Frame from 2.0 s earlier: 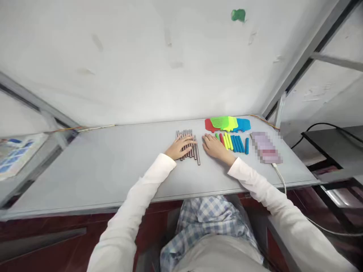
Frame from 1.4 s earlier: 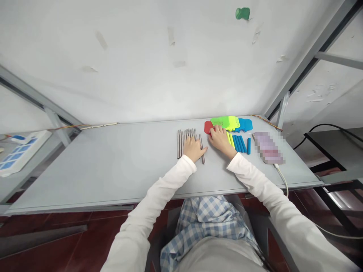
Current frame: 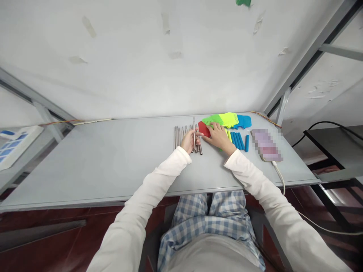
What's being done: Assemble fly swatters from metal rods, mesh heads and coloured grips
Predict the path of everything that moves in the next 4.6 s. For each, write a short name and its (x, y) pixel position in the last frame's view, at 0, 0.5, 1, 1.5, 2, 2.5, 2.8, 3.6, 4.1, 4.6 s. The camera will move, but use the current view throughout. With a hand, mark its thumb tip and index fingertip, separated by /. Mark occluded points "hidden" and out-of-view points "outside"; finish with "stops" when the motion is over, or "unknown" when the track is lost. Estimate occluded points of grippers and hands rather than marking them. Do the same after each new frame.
green mesh swatter head: (213, 120) (213, 121) (212, 122) (211, 122) (210, 122) (211, 122) (211, 122) (213, 114) stops
metal rod: (195, 134) (191, 137) (189, 137) (188, 136) (193, 135) (197, 140) (197, 140) (199, 144) stops
left hand: (196, 131)/(199, 129) (195, 132)/(194, 132) (193, 132)/(191, 132) (192, 130)/(191, 131) (195, 131)/(197, 131) (199, 136)/(204, 131) (199, 136)/(204, 132) (203, 135)/(202, 139) (205, 136)/(205, 141) (204, 136)/(208, 140)
right hand: (204, 135)/(209, 127) (205, 135)/(209, 132) (212, 130)/(215, 125) (204, 136)/(209, 130) (212, 127)/(222, 118) (210, 128)/(220, 117) (206, 129)/(221, 115) (216, 118)/(219, 118) (217, 115)/(219, 115) (215, 116)/(216, 116)

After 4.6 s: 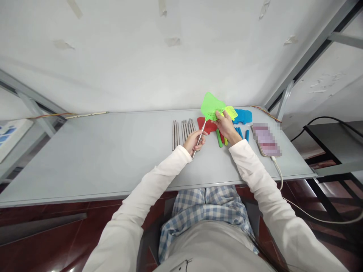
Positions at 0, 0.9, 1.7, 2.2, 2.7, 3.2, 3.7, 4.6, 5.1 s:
green mesh swatter head: (213, 107) (211, 107) (144, 117) (137, 116) (155, 110) (174, 78) (214, 100) (190, 109) (140, 118)
metal rod: (199, 139) (200, 143) (184, 134) (181, 131) (189, 131) (197, 116) (200, 137) (172, 140) (138, 139)
green handle grip: (219, 139) (219, 139) (212, 143) (211, 141) (206, 140) (207, 136) (189, 146) (159, 162) (147, 155)
left hand: (203, 130)/(207, 134) (206, 126)/(207, 133) (170, 117)/(173, 134) (171, 118)/(170, 132) (185, 116)/(184, 129) (206, 118)/(208, 127) (201, 140)/(200, 147) (173, 141)/(175, 143) (141, 141)/(139, 137)
right hand: (215, 110)/(216, 109) (214, 113)/(213, 115) (212, 142)/(212, 141) (212, 140)/(210, 138) (207, 139)/(206, 136) (207, 135)/(210, 132) (215, 101)/(209, 107) (200, 117)/(200, 121) (216, 128)/(215, 127)

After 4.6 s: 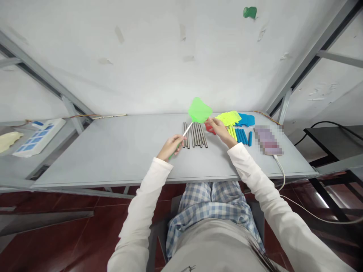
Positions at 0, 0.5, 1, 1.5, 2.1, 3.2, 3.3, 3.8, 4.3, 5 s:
green mesh swatter head: (200, 110) (155, 119) stops
metal rod: (184, 135) (153, 137) stops
green handle grip: (173, 153) (162, 149) (153, 145) stops
metal rod: (203, 134) (203, 134) (203, 134) (206, 132) (202, 125) (195, 123) (196, 123) (193, 120) (189, 122) (184, 123)
red handle grip: (227, 133) (227, 133) (227, 133) (227, 133) hidden (218, 125) (215, 126) (206, 135) (188, 130) (165, 125)
left hand: (184, 138)/(186, 139) (155, 138)/(153, 136) (199, 132)/(202, 131) (199, 132)/(201, 136) (200, 120)/(202, 123) (186, 117)/(189, 124) (193, 120)/(196, 125) (200, 118)/(203, 126) unknown
right hand: (208, 117)/(207, 122) (221, 129)/(221, 128) (204, 137)/(207, 137) (211, 140)/(213, 138) (223, 132)/(226, 131) (220, 128)/(215, 126) (217, 129)/(212, 126) (214, 121)/(211, 120) (205, 134)/(211, 120) (205, 136)/(212, 121)

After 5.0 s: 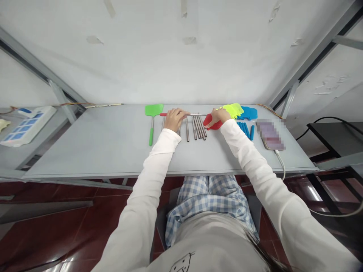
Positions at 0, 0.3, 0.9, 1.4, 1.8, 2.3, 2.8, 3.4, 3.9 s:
red mesh swatter head: (213, 122) (215, 119) (223, 110) (224, 110) (224, 111) (224, 109) (222, 111) (211, 115) (138, 109)
metal rod: (184, 114) (186, 115) (188, 114) (189, 115) (189, 116) (189, 116) (188, 117) (179, 124) (136, 125)
red handle grip: (163, 115) (164, 115) (164, 118) (165, 117) (166, 119) (167, 119) (167, 119) (157, 128) hidden
left hand: (186, 116)/(189, 115) (186, 116)/(189, 116) (186, 117)/(189, 115) (187, 117)/(191, 115) (189, 118)/(192, 116) (190, 118)/(196, 116) (190, 117)/(195, 116) (183, 124)/(187, 122) (136, 126)/(137, 123)

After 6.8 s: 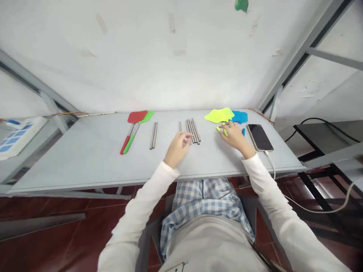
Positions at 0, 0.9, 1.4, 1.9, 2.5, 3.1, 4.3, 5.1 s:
yellow mesh swatter head: (217, 116) (217, 116) (217, 116) (217, 116) (217, 116) (213, 115) (215, 105) (212, 108)
metal rod: hidden (174, 123) (190, 118) (185, 118) (189, 116) (198, 115) (193, 120) (188, 119)
yellow handle grip: (222, 131) (205, 125) (204, 125) (206, 123) (203, 124) (187, 122) hidden hidden
bunch of metal rods: (192, 131) (167, 126) (155, 132) stops
left hand: (186, 136)/(191, 133) (175, 132)/(173, 127) (193, 120)/(191, 125) (191, 118)/(188, 119) (200, 121)/(199, 122) (194, 124)/(194, 124) (190, 124)/(190, 124) (187, 123)/(187, 122)
right hand: (221, 130)/(220, 128) (206, 126)/(204, 125) (206, 128)/(203, 126) (208, 126)/(205, 123) (202, 126)/(201, 124) (209, 122)/(215, 117) (215, 115)/(217, 111) (219, 109)/(216, 110)

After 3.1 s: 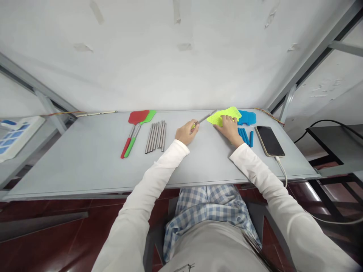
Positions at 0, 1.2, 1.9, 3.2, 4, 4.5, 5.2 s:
yellow mesh swatter head: (220, 117) (223, 108) (220, 111) (128, 117) stops
metal rod: (205, 119) (199, 123) (193, 122) (117, 133) stops
yellow handle grip: (193, 126) hidden hidden hidden (109, 150) stops
yellow handle grip: hidden (203, 135) (203, 135) (203, 135) (214, 132) (213, 128) (214, 128)
metal rod: (164, 137) (164, 137) (164, 137) (164, 137) (179, 131) (189, 123) (189, 123)
left hand: (199, 127)/(199, 126) (195, 127)/(194, 126) (192, 125)/(192, 124) (118, 139)/(119, 136) (180, 135)/(180, 131) (192, 122)/(190, 123) (189, 121)/(189, 120)
right hand: (214, 124)/(220, 118) (221, 117)/(223, 112) (227, 111)/(223, 111) (215, 126)/(214, 127) (213, 133)/(212, 132) (215, 130)/(212, 129) (216, 128)/(212, 127)

